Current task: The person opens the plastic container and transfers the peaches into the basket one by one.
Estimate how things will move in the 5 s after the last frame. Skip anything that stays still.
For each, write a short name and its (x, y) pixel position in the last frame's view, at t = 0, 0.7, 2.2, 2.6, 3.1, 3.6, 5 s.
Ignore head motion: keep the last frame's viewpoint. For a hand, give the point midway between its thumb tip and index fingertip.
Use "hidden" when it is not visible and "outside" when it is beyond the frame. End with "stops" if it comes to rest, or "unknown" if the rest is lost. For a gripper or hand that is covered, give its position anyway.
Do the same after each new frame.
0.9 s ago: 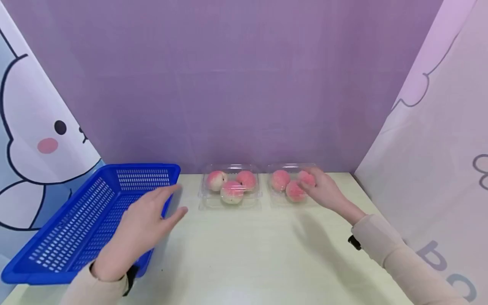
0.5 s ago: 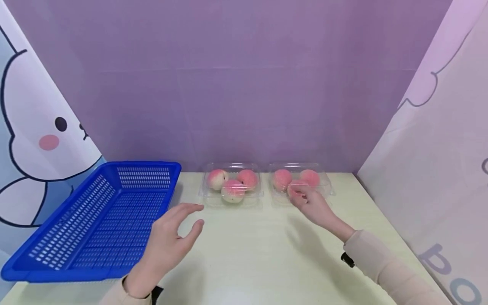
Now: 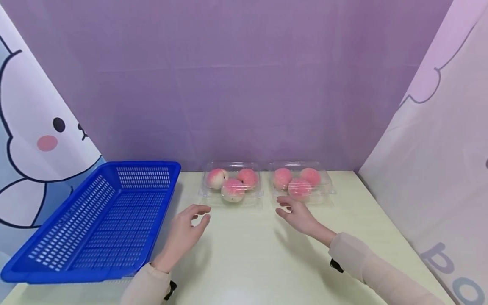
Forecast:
left hand: (208, 213) (211, 196) (210, 185) (210, 185) (211, 186) (211, 186) (215, 184)
right hand: (276, 204) (265, 198) (255, 187) stops

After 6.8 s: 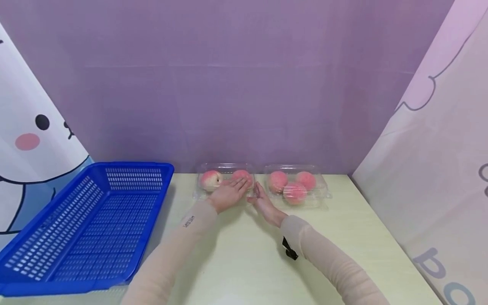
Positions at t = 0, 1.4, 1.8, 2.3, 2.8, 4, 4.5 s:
left hand: (241, 188) (246, 188) (245, 188) (243, 184) (245, 183) (241, 161) (237, 150)

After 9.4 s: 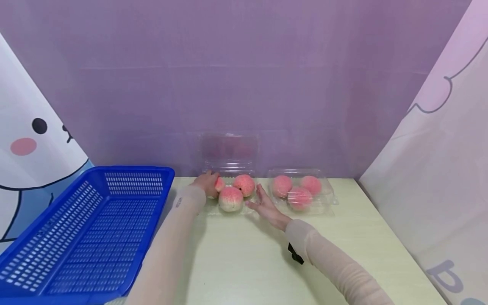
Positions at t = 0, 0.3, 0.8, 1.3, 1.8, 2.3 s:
pink and white peach: (216, 186) (215, 185) (216, 183) (217, 179) (222, 172) (226, 166)
left hand: (217, 185) (219, 185) (219, 184) (219, 180) (223, 172) (227, 168)

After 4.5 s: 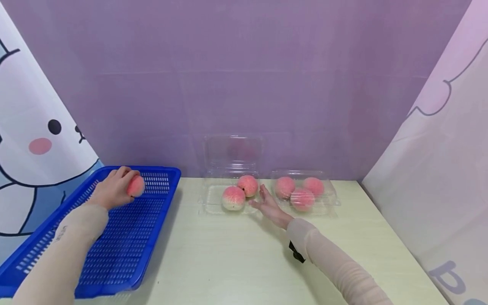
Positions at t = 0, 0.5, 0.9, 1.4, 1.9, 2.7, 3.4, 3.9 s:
pink and white peach: (134, 186) (131, 192) (127, 193) (126, 194) (126, 193) (121, 194) stops
left hand: (136, 186) (130, 191) (126, 192) (125, 194) (124, 195) (125, 185) (150, 168) (185, 170)

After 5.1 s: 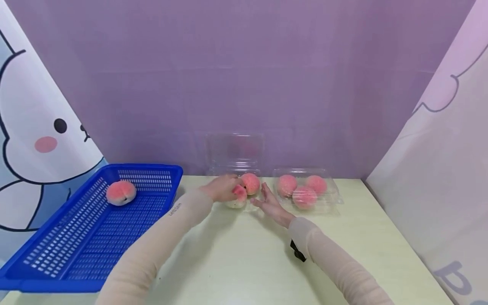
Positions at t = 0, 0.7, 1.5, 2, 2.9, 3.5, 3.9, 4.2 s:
pink and white peach: (236, 197) (234, 194) (230, 192) (230, 191) (231, 187) (233, 181) (237, 173) (228, 170)
left hand: (239, 192) (238, 190) (235, 191) (234, 192) (237, 187) (238, 183) (242, 177) (231, 175)

